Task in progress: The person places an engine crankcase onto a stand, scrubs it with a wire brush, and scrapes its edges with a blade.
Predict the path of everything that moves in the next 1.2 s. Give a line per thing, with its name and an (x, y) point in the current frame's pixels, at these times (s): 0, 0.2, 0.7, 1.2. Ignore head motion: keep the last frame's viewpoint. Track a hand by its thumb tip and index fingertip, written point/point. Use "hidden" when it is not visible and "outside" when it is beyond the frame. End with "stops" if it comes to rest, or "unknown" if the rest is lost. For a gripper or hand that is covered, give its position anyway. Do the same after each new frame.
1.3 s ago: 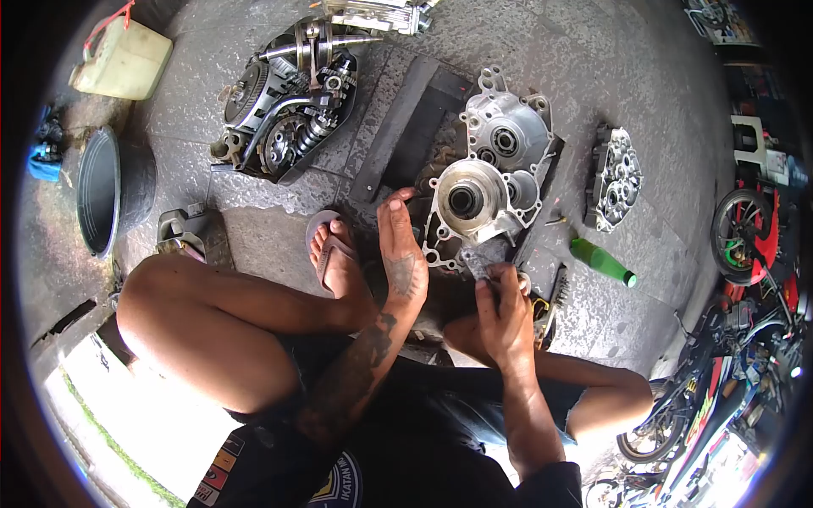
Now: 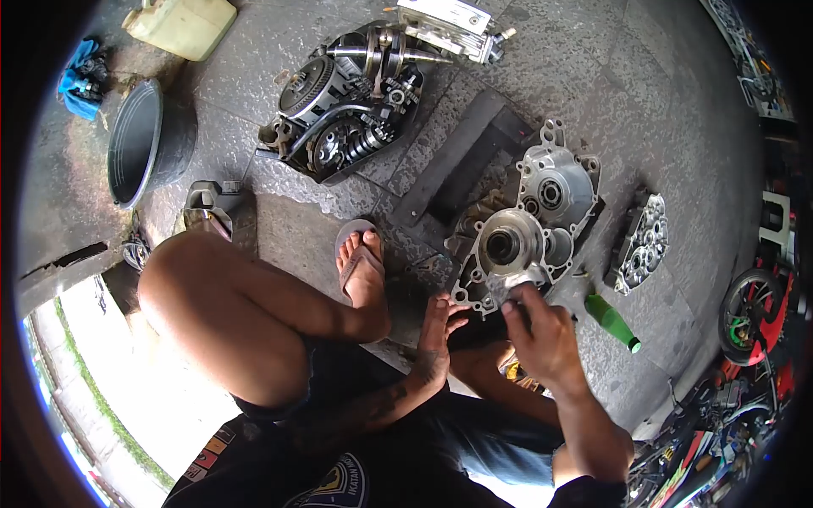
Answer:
small flat grey scraper: (508, 286) (470, 303) (466, 299) (478, 296)
right hand: (506, 304)/(513, 296) (477, 323)/(481, 317) (472, 315)/(475, 313) (483, 309)/(486, 305)

